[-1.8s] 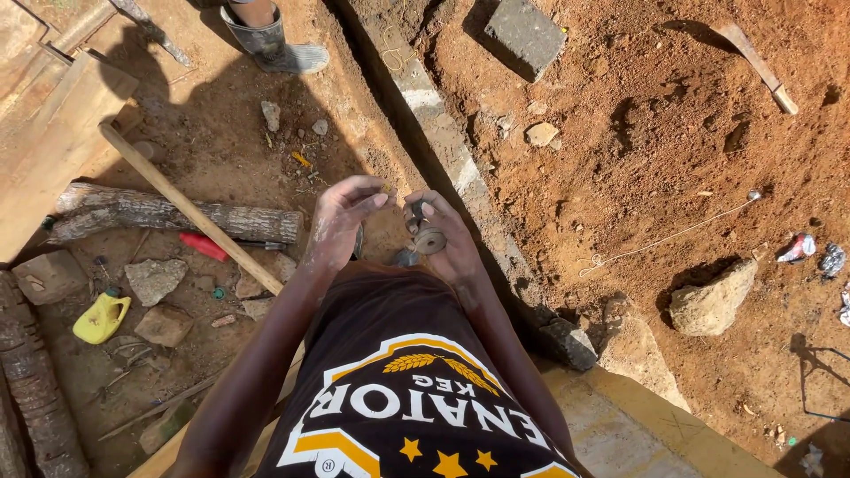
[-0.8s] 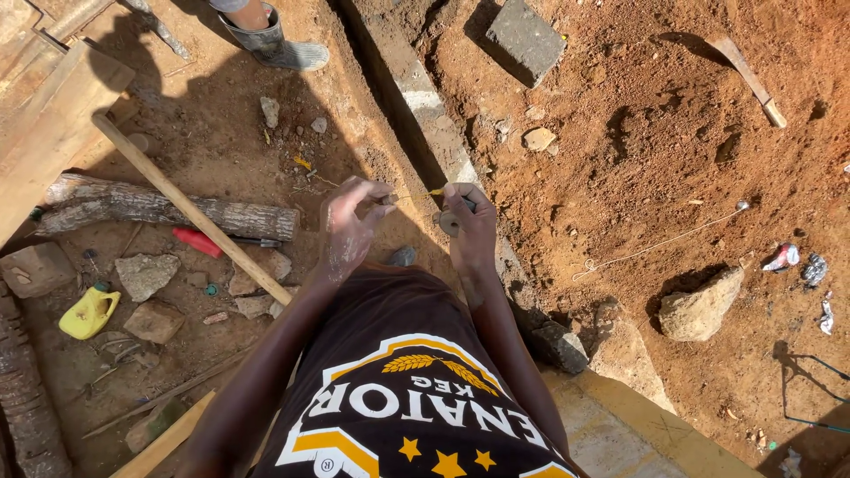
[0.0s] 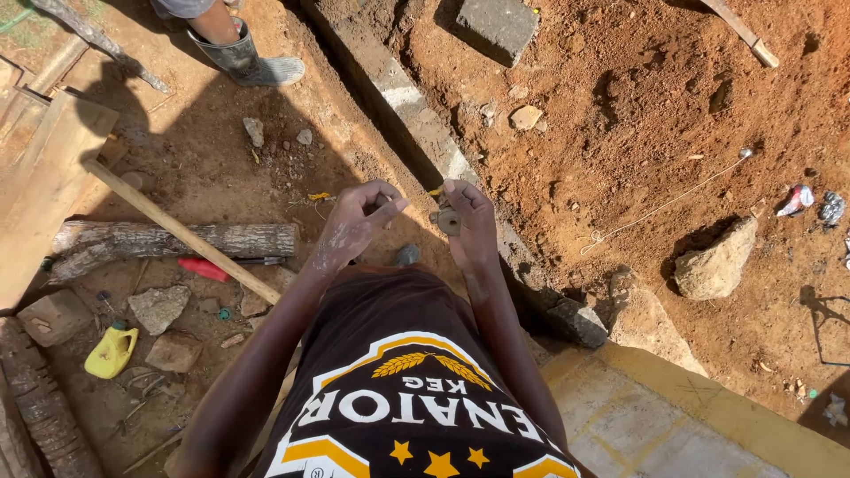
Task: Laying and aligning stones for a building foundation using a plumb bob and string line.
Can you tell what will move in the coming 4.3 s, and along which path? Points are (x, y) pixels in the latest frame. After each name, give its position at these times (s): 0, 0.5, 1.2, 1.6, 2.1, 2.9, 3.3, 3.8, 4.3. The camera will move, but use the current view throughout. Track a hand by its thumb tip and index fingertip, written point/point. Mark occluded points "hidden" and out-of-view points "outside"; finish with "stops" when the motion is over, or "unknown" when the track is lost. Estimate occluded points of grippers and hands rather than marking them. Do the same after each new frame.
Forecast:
conical metal plumb bob: (449, 222) hidden hidden hidden hidden hidden (430, 239) (426, 239) hidden
small dark plumb bob cap with a hole: (445, 202) (471, 211) (449, 211) (448, 211) (446, 213) (437, 210) stops
yellow string: (430, 194) (427, 192) (411, 196) (414, 209) (412, 210) (330, 195) (405, 211) stops
left hand: (406, 199)/(407, 204) (415, 192)/(417, 195) (414, 193)/(420, 192) (402, 202)/(404, 199) (390, 206)/(403, 209) (396, 212)/(400, 207) (399, 198)/(405, 199) (403, 201)/(403, 200) (396, 192)/(400, 196)
right hand: (450, 184)/(443, 192) (442, 188)/(441, 189) (422, 201)/(417, 203) (418, 205)/(415, 210) (414, 211)/(413, 212) (408, 206)/(407, 211) (414, 208)/(416, 209) (411, 211)/(406, 214) (404, 202)/(404, 206)

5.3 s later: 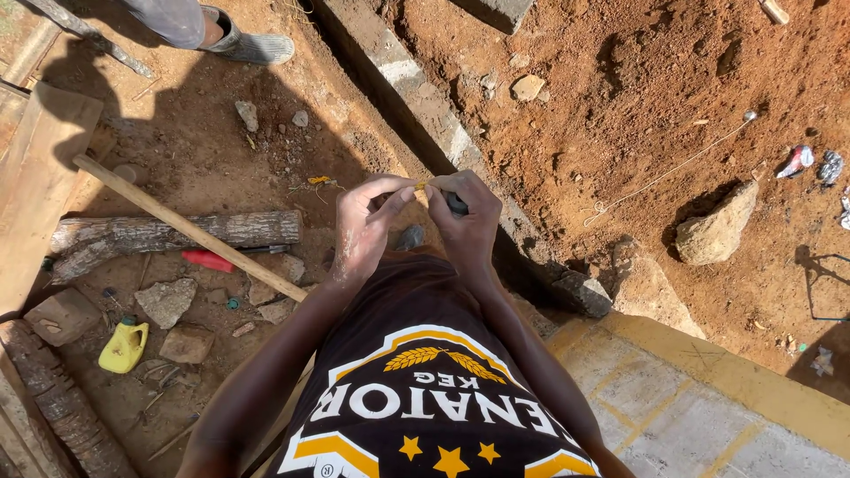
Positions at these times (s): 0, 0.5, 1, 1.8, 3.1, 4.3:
small dark plumb bob cap with a hole: (456, 203) (439, 211) (461, 214) (508, 220) (477, 224) (476, 222)
yellow string: (420, 187) (409, 192) (433, 199) (459, 202) (439, 197) (434, 190)
left hand: (415, 186)/(421, 182) (403, 188)/(408, 194) (422, 187)/(428, 191) (446, 201)/(453, 205) (427, 194)/(428, 198) (424, 186)/(423, 190)
right hand: (427, 180)/(424, 182) (411, 192)/(414, 186) (440, 190)/(434, 195) (472, 199)/(463, 202) (450, 195)/(446, 192) (433, 197)/(440, 192)

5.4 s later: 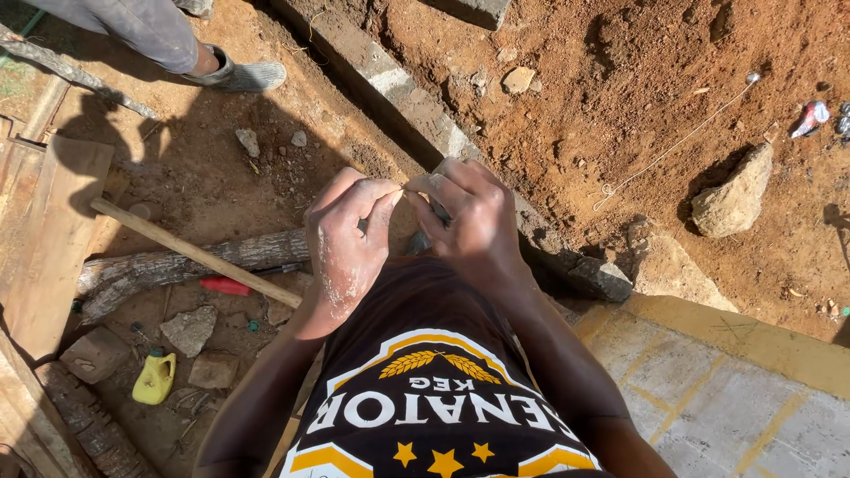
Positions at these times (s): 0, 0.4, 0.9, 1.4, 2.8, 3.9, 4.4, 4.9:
conical metal plumb bob: hidden (439, 220) hidden hidden (631, 142) (567, 68) stops
small dark plumb bob cap with a hole: hidden hidden (461, 194) (472, 227) hidden (547, 68) stops
yellow string: (405, 191) (420, 183) (400, 183) (435, 227) (406, 186) hidden (419, 154) (378, 212)
machete with a wooden handle: hidden outside outside hidden hidden hidden hidden (411, 163)
left hand: (394, 188)/(397, 190) (398, 188)/(405, 188) (382, 177)/(397, 191) (425, 226)/(424, 230) (399, 208)/(389, 212) unknown
right hand: (408, 190)/(409, 185) (438, 179)/(426, 167) (412, 182)/(414, 184) (453, 217)/(449, 218) (644, 127)/(633, 130) unknown

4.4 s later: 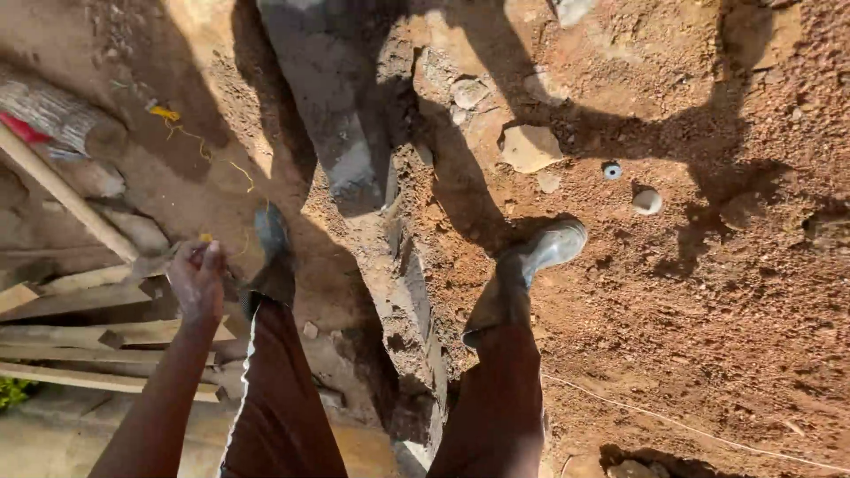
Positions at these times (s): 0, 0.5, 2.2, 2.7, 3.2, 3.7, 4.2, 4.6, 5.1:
yellow string: (228, 165) (52, 222) hidden hidden hidden (138, 109) (71, 142) (0, 171) (72, 204)
machete with a wooden handle: hidden (137, 187) outside outside outside outside outside (106, 50) (101, 49)
left hand: (215, 243)/(212, 248) (29, 287)/(55, 283) unknown
right hand: (793, 382)/(797, 389) (236, 280)/(264, 254) outside outside outside/(0, 115) (8, 120)/(13, 116) outside (178, 44)/(175, 25) (252, 150)/(252, 146)

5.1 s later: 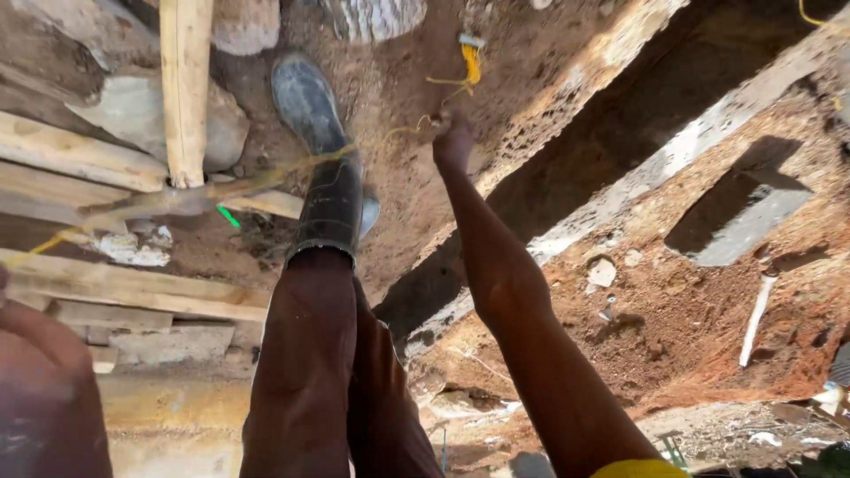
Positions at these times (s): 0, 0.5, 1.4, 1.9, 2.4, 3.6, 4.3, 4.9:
small dark plumb bob cap with a hole: hidden (615, 304) (615, 304) (615, 304) (615, 304) (615, 304) (595, 293) (713, 361)
yellow string: (332, 154) (353, 273) (374, 233) (447, 253) (411, 218) (611, 336) (523, 312) (628, 340)
left hand: (3, 322)/(13, 325) (276, 256)/(255, 247) (369, 194)/(364, 194) outside (389, 244)/(379, 241) (606, 381)/(583, 342) (508, 364)/(504, 361) (617, 370)/(614, 372)
right hand: (452, 131)/(444, 116) (412, 190)/(427, 156) (416, 274)/(396, 257) (440, 309)/(427, 293) (377, 340)/(365, 341) (590, 438)/(597, 394) (574, 279)/(577, 280) (655, 340)/(653, 320)

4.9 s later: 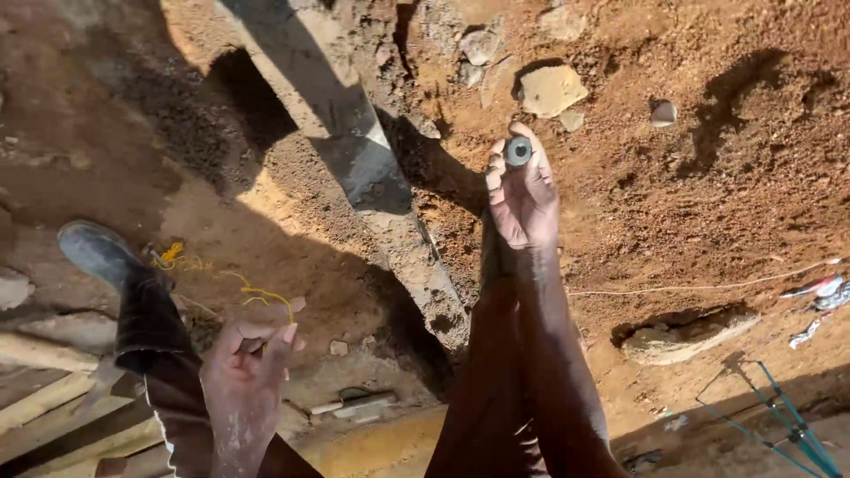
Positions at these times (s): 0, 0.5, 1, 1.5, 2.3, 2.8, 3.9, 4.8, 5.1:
small dark plumb bob cap with a hole: (518, 151) outside outside outside (21, 389) outside outside hidden hidden
yellow string: (246, 285) (59, 341) (21, 373) (91, 372) (250, 290) hidden outside hidden hidden
left hand: (292, 328)/(284, 335) (93, 415)/(103, 382) (77, 441)/(88, 405) (125, 427)/(121, 415) (181, 257)/(179, 232) (111, 255)/(114, 258) outside unknown
right hand: (531, 165)/(517, 131) (217, 235)/(203, 189) (112, 319)/(106, 289) (200, 388)/(188, 396) (205, 353)/(204, 371) (200, 347)/(189, 334) outside unknown

